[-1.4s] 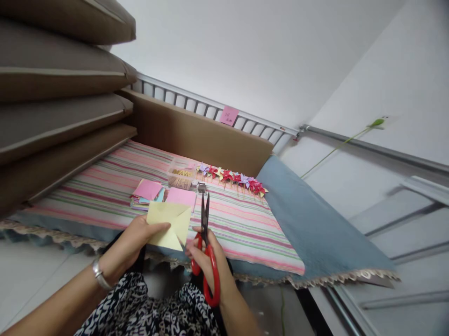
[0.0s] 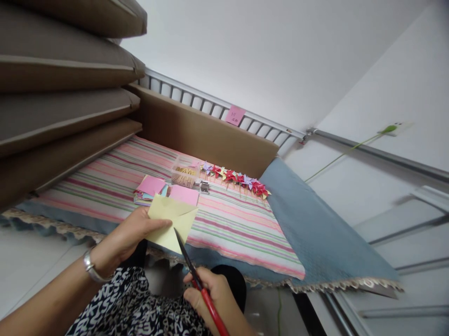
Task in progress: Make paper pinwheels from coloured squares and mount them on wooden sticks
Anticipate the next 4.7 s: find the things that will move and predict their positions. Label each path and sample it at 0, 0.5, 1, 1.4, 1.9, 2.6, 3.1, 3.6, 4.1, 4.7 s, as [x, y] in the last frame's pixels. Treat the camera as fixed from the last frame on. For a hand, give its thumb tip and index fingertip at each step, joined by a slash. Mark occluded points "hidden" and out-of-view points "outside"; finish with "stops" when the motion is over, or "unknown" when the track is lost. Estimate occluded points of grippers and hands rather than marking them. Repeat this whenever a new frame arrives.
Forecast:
yellow paper square: [172, 223] [174, 222] [170, 235] [179, 249] [180, 231] [167, 226] stops
red-handled scissors: [201, 287] [202, 287] [232, 270] [205, 242] [204, 261] [203, 290] [200, 287] [200, 286] [201, 288] [202, 289]
left hand: [175, 222]/[179, 218] [177, 222]/[181, 216] [172, 235]/[178, 232] [183, 246]/[189, 240] [184, 231]/[187, 225] [170, 225]/[174, 219] stops
right hand: [185, 293]/[184, 287] [185, 293]/[185, 289] [214, 269]/[215, 247] [193, 246]/[192, 227] unknown

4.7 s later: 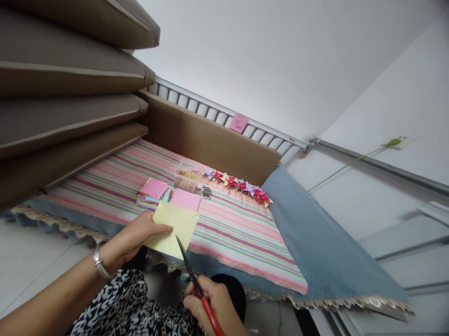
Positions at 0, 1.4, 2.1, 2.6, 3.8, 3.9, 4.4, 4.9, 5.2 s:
yellow paper square: [173, 230] [176, 228] [170, 225] [172, 227] [174, 225] [171, 219] [180, 258] [186, 238] [171, 230]
red-handled scissors: [202, 295] [206, 246] [201, 295] [200, 293] [202, 294] [205, 295] [213, 256] [213, 244] [207, 265]
left hand: [176, 230]/[180, 224] [181, 227]/[184, 218] [173, 225]/[176, 217] [176, 226]/[179, 218] [177, 223]/[180, 216] [173, 221]/[177, 214] [182, 258]/[189, 255] [187, 237]/[192, 232] [177, 228]/[178, 224]
right hand: [184, 300]/[185, 303] [191, 245]/[196, 231] [186, 303]/[183, 299] [185, 297]/[182, 295] [185, 299]/[186, 299] [190, 299]/[191, 297] [200, 259]/[201, 236] [199, 241]/[204, 225] [191, 266]/[194, 245]

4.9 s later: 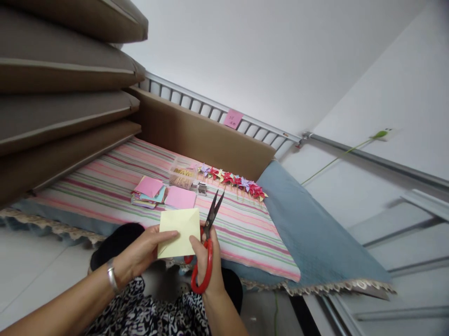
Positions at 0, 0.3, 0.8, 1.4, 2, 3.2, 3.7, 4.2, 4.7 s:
yellow paper square: [179, 233] [164, 226] [164, 226] [165, 228] [165, 223] [173, 232] [162, 226] [163, 230] [164, 231]
red-handled scissors: [206, 238] [200, 258] [195, 293] [193, 289] [194, 293] [199, 242] [199, 289] [197, 289] [195, 288]
left hand: [179, 232]/[185, 227] [170, 223]/[171, 220] [167, 225]/[168, 223] [168, 227]/[171, 224] [167, 224]/[169, 222] [178, 230]/[183, 223] [168, 226]/[171, 222] [167, 229]/[170, 224] [168, 231]/[171, 225]
right hand: [191, 236]/[197, 220] [185, 260]/[187, 240] [179, 299]/[177, 295] [177, 298]/[176, 293] [184, 304]/[180, 293] [186, 239]/[190, 226] [185, 295]/[182, 294] unknown

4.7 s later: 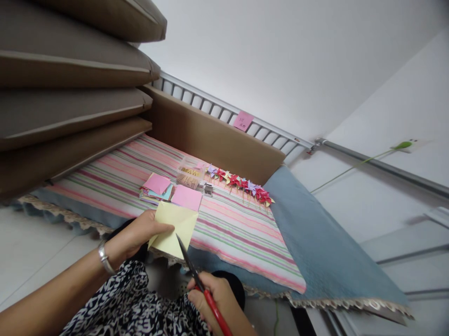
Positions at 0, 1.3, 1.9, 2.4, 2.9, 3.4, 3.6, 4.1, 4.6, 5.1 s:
yellow paper square: [174, 229] [182, 246] [181, 228] [174, 223] stops
red-handled scissors: [203, 289] [207, 241] [207, 244] [204, 254] [203, 287] [200, 282] stops
left hand: [178, 229]/[181, 224] [184, 242]/[188, 240] [187, 229]/[189, 223] [179, 223]/[179, 218] [172, 220]/[175, 215] [172, 223]/[175, 217] [173, 222]/[176, 217] [174, 222]/[177, 216] stops
right hand: [190, 292]/[187, 296] [194, 245]/[195, 228] [195, 239]/[199, 227] [191, 253]/[193, 241] [190, 290]/[187, 291] [185, 285]/[184, 289] stops

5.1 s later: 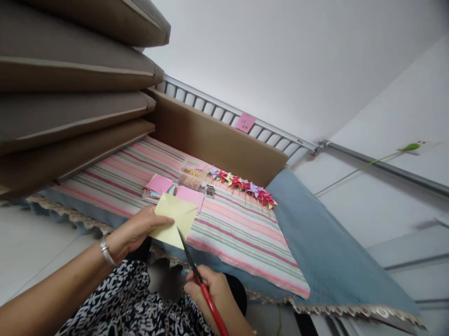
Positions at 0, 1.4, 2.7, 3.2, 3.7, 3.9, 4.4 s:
yellow paper square: [174, 220] [180, 225] [170, 218] [171, 218] [171, 218] [171, 219] [165, 211]
red-handled scissors: [201, 284] [202, 231] [201, 276] stops
left hand: [178, 222]/[181, 216] [185, 226]/[189, 219] [175, 218]/[175, 212] [176, 218]/[177, 211] [176, 219]/[178, 212] [177, 219]/[178, 212] [171, 211]/[172, 205]
right hand: [186, 286]/[186, 287] [190, 229]/[196, 215] [187, 279]/[186, 283] [186, 276]/[186, 281] [186, 277]/[186, 283] [185, 277]/[186, 284] [194, 279]/[193, 281]

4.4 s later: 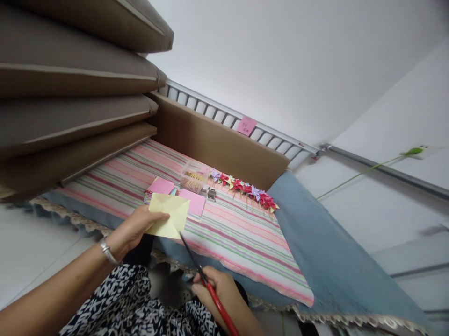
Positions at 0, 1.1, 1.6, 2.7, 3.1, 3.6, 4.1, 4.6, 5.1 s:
yellow paper square: [168, 216] [199, 179] [191, 180] [187, 175] [191, 178] [193, 181] [193, 181] [194, 187] [196, 186]
red-handled scissors: [206, 283] [232, 222] stops
left hand: [175, 216]/[175, 209] [198, 179]/[200, 177] [192, 179]/[193, 177] [189, 175]/[188, 172] [192, 178]/[193, 175] [195, 180]/[195, 176] [196, 181]/[196, 179] [195, 188]/[198, 185] [197, 185]/[197, 186]
right hand: [197, 285]/[196, 287] [205, 182]/[202, 183] [194, 180]/[193, 179] [189, 185]/[185, 184] [192, 184]/[189, 184] [195, 185]/[194, 185] [195, 185]/[195, 184] [196, 187]/[200, 179] [197, 185]/[202, 179]

